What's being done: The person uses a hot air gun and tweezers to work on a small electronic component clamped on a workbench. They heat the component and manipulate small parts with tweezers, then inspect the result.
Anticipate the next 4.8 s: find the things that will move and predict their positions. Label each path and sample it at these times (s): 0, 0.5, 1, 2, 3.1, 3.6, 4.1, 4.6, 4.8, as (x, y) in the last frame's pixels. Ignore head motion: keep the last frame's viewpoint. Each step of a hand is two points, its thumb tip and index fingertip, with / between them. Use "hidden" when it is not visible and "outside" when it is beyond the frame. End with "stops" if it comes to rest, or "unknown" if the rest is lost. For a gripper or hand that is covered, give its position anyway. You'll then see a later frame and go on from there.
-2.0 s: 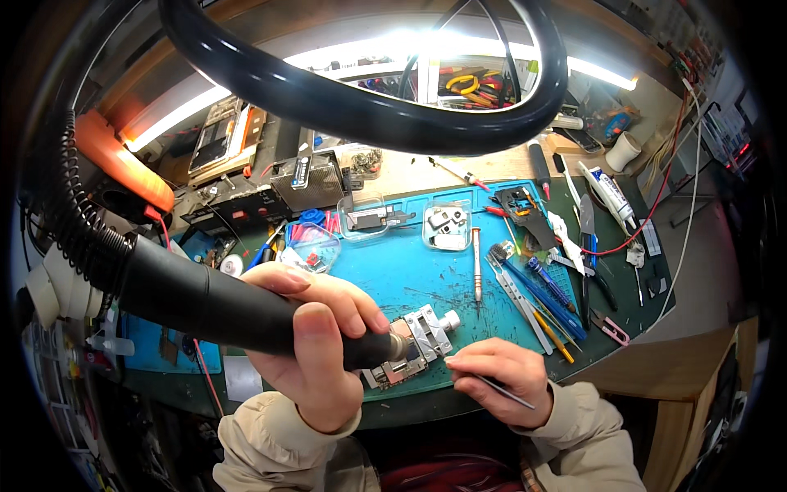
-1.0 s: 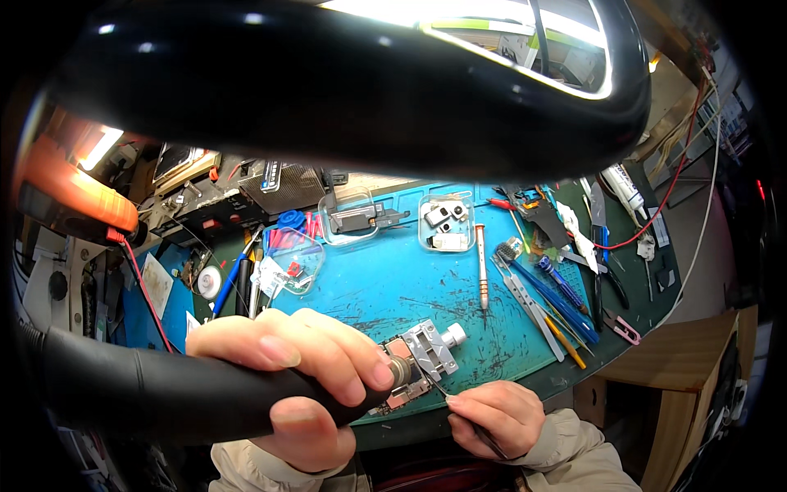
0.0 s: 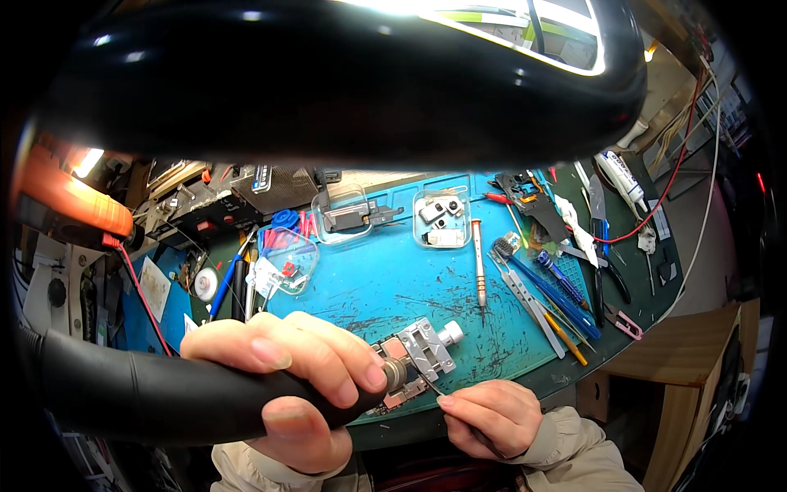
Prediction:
black hot air gun: (221, 399) (224, 401) (225, 403) (236, 422) (268, 473) (259, 472) (267, 463) (261, 465) (258, 466)
left hand: (261, 426)/(265, 336) (267, 430)/(266, 335) (273, 434)/(270, 338) (270, 451)/(271, 354) outside/(256, 427) (250, 487)/(244, 417) (265, 481)/(257, 405) stops

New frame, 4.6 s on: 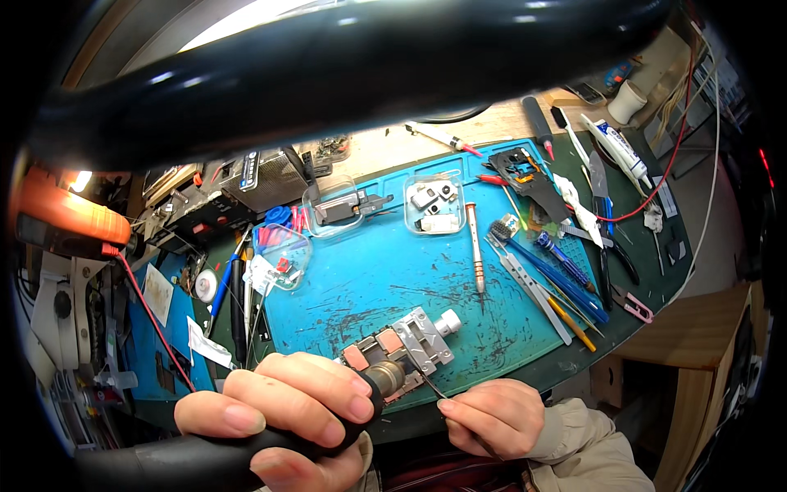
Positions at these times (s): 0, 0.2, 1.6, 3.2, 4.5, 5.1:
black hot air gun: (240, 458) (237, 458) (219, 452) hidden (198, 445) (163, 424)
thin flat metal blade tool: (459, 415) (457, 415) (446, 421) (445, 421) (475, 417) (441, 351)
right hand: (448, 414)/(444, 400) (450, 415)/(443, 402) (451, 410)/(444, 397) (445, 408)/(435, 394) (474, 404)/(477, 382) (470, 353)/(453, 310)

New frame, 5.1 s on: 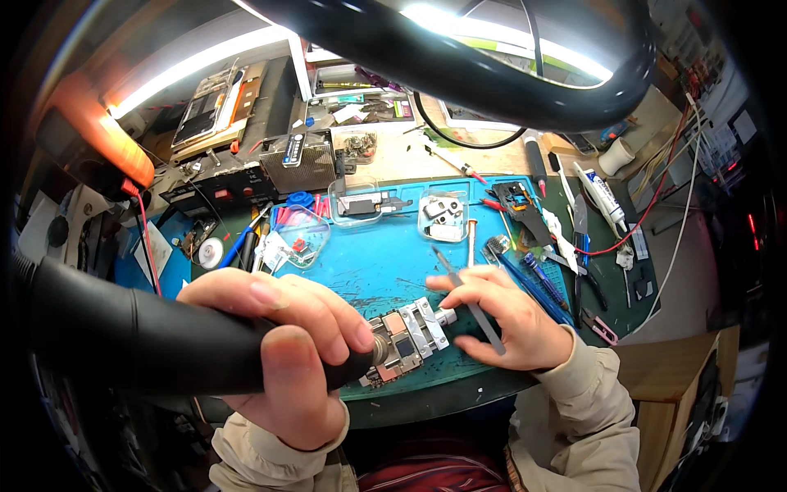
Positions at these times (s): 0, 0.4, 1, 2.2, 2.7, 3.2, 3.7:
black hot air gun: (203, 351) (176, 341) (217, 331) (278, 344) (229, 342) stops
thin flat metal blade tool: (471, 305) (471, 320) (483, 375) (503, 351) (548, 267) stops
long metal tweezers: (502, 267) (502, 267) (502, 267) (502, 267) (505, 273) (557, 261) (518, 351)
left hand: (269, 344)/(262, 276) (266, 330)/(253, 270) (312, 338)/(300, 279) (310, 344)/(297, 287) (292, 330)/(281, 273) (300, 323)/(285, 269) (322, 332)/(295, 275)
right hand: (456, 350)/(449, 306) (451, 366)/(458, 327) (460, 394)/(459, 359) (484, 367)/(478, 347) (512, 313)/(504, 282) (551, 246)/(550, 225) (474, 379)/(467, 347)

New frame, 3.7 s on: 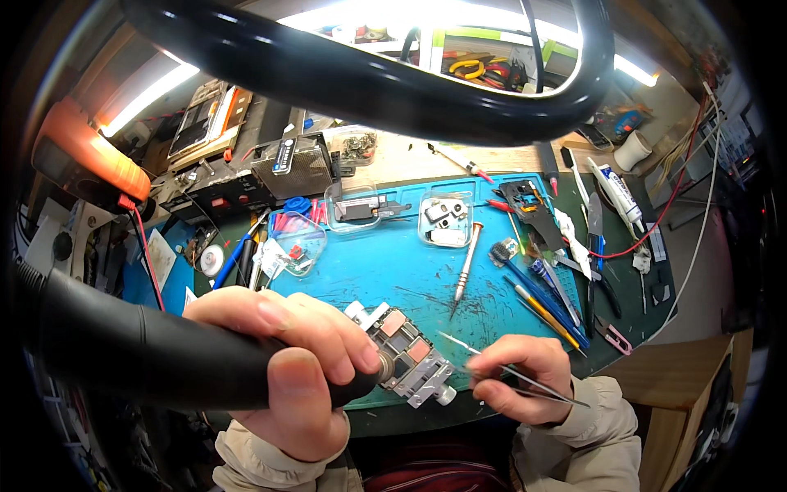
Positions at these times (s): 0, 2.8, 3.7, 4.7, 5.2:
black hot air gun: (203, 363) (239, 375) (241, 371) (234, 372) (233, 369)
long metal tweezers: (514, 373) (486, 385) stops
left hand: (282, 362)/(268, 298) (303, 381)/(286, 311) (311, 383)/(294, 312) (295, 387)/(285, 312) (296, 378)/(286, 310)
right hand: (474, 392)/(468, 359) (446, 400)/(446, 371) stops

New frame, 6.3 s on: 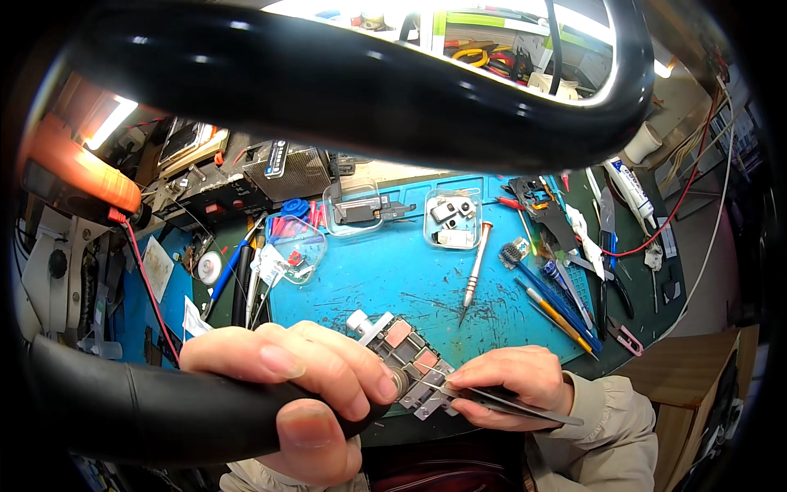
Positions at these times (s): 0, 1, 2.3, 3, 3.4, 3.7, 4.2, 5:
black hot air gun: (219, 417) (220, 413) (218, 410) (216, 408) (215, 409) (214, 409) (213, 402) (209, 402)
left hand: (283, 427)/(272, 342) (279, 424)/(273, 338) (283, 422)/(272, 338) (274, 416)/(266, 326) unknown

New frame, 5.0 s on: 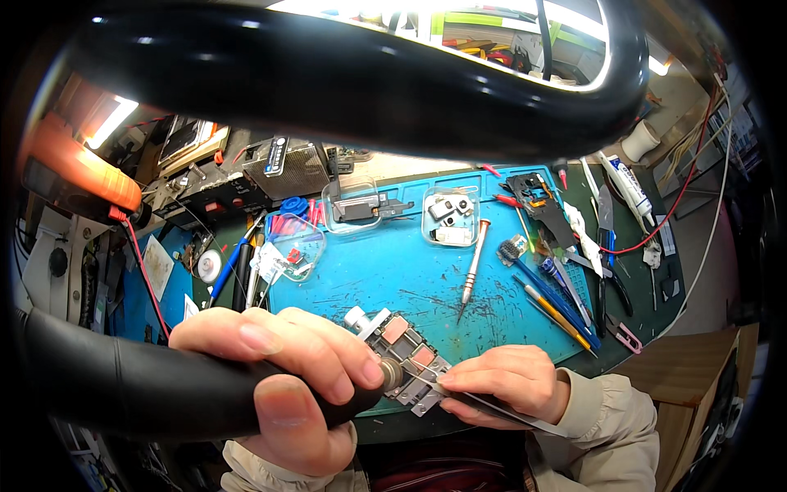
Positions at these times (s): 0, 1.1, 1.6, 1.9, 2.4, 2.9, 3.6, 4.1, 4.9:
black hot air gun: (207, 395) (200, 393) (200, 392) (197, 393) (199, 392) (198, 390) (171, 377) (135, 387) (171, 356)
long metal tweezers: (487, 403) (486, 404) (486, 399) (487, 399) (487, 396) (485, 400) (507, 385) (472, 384) (484, 361)
left hand: (255, 399)/(256, 318) (244, 394)/(247, 315) (242, 394)/(246, 315) (240, 396)/(242, 311) (246, 393)/(246, 313) (244, 390)/(245, 314) (213, 372)/(219, 300) (165, 382)/(168, 314) (215, 349)/(223, 280)
right hand: (447, 403)/(441, 379) (445, 402)/(442, 378) (444, 401)/(441, 376) (446, 402)/(443, 377) (445, 401)/(442, 375) (441, 403)/(438, 375) (451, 421)/(468, 355) (435, 396)/(444, 351) (451, 374)/(449, 334)

